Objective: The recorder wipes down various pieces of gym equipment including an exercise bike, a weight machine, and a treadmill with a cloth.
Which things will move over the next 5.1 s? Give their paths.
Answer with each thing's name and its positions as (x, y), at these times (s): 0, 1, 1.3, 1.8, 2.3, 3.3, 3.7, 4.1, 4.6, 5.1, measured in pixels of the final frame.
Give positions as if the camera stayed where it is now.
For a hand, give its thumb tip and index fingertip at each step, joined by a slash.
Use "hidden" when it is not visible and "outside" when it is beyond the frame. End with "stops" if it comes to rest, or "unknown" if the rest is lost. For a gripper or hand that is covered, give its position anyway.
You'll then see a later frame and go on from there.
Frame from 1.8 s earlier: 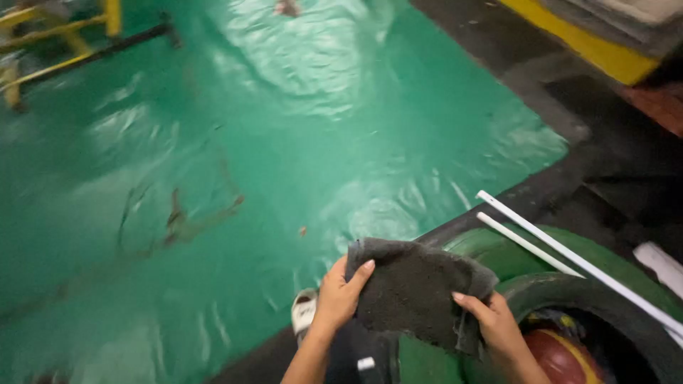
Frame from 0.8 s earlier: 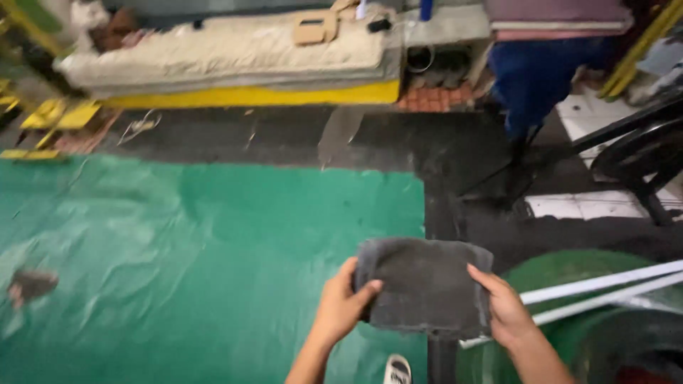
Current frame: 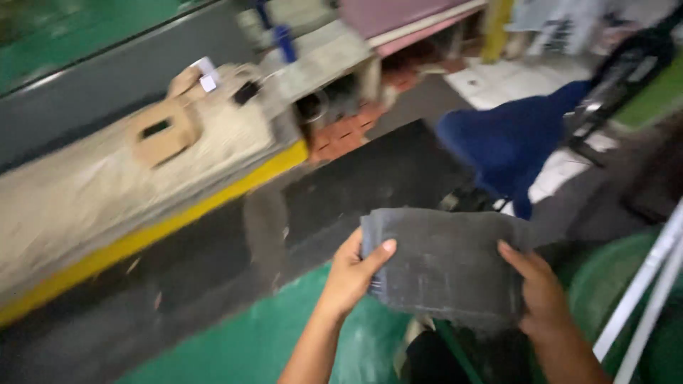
dark gray cloth: (446, 267) (478, 19) (549, 22) outside outside outside outside outside outside outside
left hand: (390, 244)/(392, 229) outside outside outside outside outside outside outside outside outside
right hand: (503, 247)/(488, 244) (490, 64)/(485, 78) (567, 53)/(579, 58) outside outside outside outside outside outside outside

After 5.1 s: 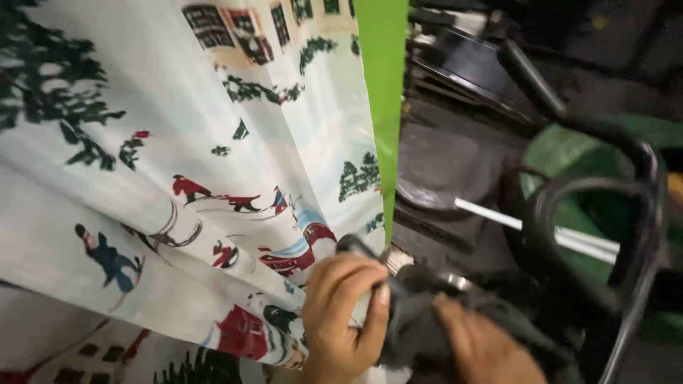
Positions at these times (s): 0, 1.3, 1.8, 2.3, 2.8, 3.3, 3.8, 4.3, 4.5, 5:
dark gray cloth: (432, 322) (572, 316) (550, 335) (589, 233) (651, 258) outside (646, 261) outside outside (569, 206)
left hand: (381, 281)/(378, 265) (605, 373)/(594, 286) (554, 329)/(550, 272) (652, 320)/(616, 234) outside/(632, 218) outside/(655, 248) (681, 294)/(627, 238) outside/(645, 255) outside/(610, 238) (519, 278)/(507, 258)
right hand: (461, 342)/(448, 302) (569, 345)/(606, 295) (548, 376)/(601, 322) (574, 247)/(609, 211) (594, 276)/(599, 219) outside (626, 271)/(619, 224) outside outside (558, 282)/(518, 252)

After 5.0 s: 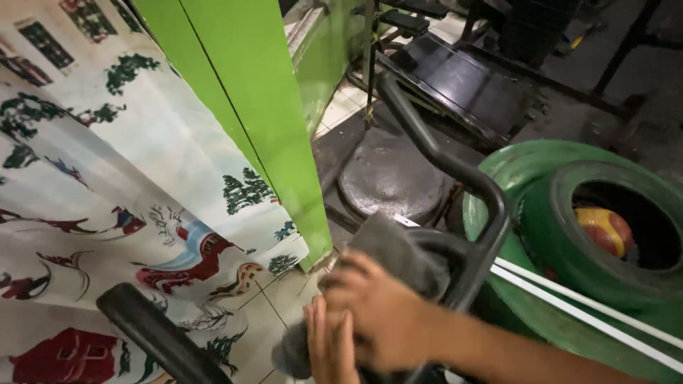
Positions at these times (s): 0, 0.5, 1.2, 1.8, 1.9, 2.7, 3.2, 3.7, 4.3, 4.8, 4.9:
dark gray cloth: (384, 267) (378, 233) (354, 348) outside outside (134, 368) outside outside outside outside outside
left hand: (357, 328)/(351, 305) (353, 319)/(343, 289) outside/(279, 377) (58, 369)/(69, 318) (84, 357)/(109, 305) outside/(115, 368) outside outside outside outside outside
right hand: (349, 352)/(319, 314) (364, 221)/(371, 212) (375, 360)/(360, 325) (323, 327)/(338, 279) (346, 325)/(360, 294) (131, 371)/(132, 315) outside outside outside outside outside

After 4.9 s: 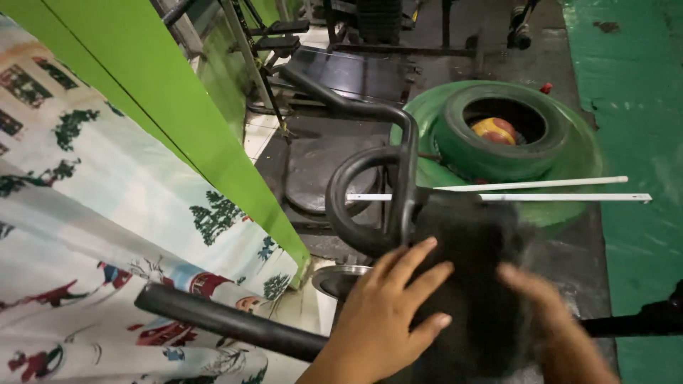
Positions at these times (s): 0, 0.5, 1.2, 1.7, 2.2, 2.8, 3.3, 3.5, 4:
dark gray cloth: (467, 283) (417, 187) (388, 161) (396, 180) (393, 212) (421, 206) (409, 215) (412, 257) (298, 326)
left hand: (447, 324)/(448, 265) (415, 225)/(397, 184) (339, 206)/(322, 200) (339, 189)/(326, 189) (344, 193)/(327, 194) (348, 195)/(329, 196) (360, 203)/(336, 191) (383, 199)/(356, 176) (212, 342)/(193, 325)
right hand: (505, 271)/(484, 282) (404, 209)/(392, 174) (361, 173)/(331, 136) (405, 197)/(373, 173) (394, 221)/(392, 207) (375, 227)/(402, 200) (415, 262)/(397, 229) (417, 311)/(403, 278) (275, 346)/(256, 307)

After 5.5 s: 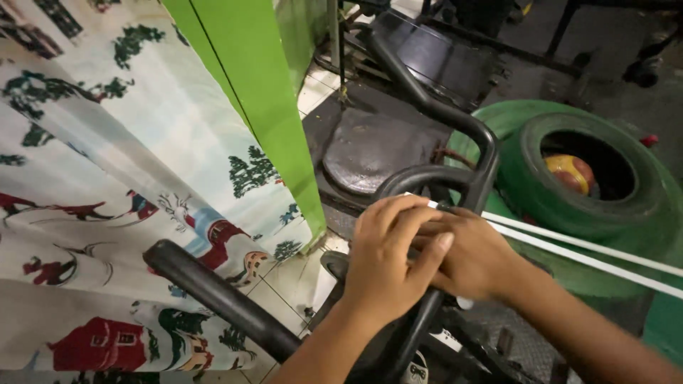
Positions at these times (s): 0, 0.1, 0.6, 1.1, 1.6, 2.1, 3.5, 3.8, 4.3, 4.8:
dark gray cloth: (457, 219) (420, 242) (437, 241) (486, 231) (467, 178) (470, 163) (421, 86) (376, 42) (386, 51) (455, 114)
left hand: (447, 239)/(435, 212) (431, 223)/(419, 202) (421, 235)/(413, 220) (425, 244)/(416, 230) (452, 191)/(433, 153) (464, 177)/(431, 171) (425, 114)/(404, 64) (417, 110)/(389, 56) (415, 117)/(388, 61) (453, 131)/(458, 117)
right hand: (421, 272)/(410, 248) (404, 248)/(403, 229) (415, 283)/(424, 241) (469, 225)/(484, 199) (459, 191)/(460, 159) (446, 153)/(459, 163) (431, 115)/(404, 82) (380, 79)/(369, 55) (389, 76)/(374, 41) (476, 138)/(447, 110)

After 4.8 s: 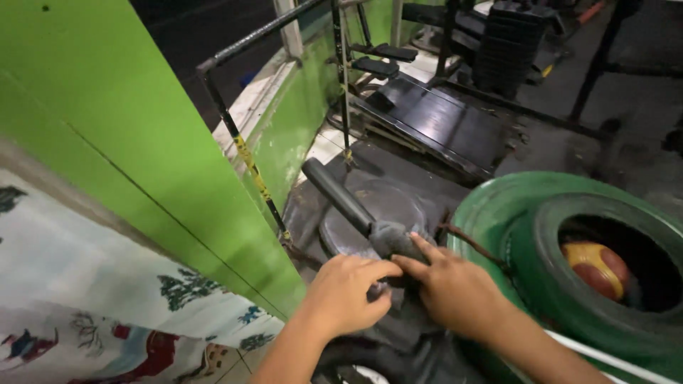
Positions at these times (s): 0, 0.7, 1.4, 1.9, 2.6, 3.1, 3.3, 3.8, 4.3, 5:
dark gray cloth: (403, 256) outside outside outside outside outside outside outside outside outside
left hand: (387, 295)/(394, 275) outside outside outside outside outside outside outside outside outside
right hand: (428, 290)/(394, 252) outside outside outside outside outside outside outside outside outside

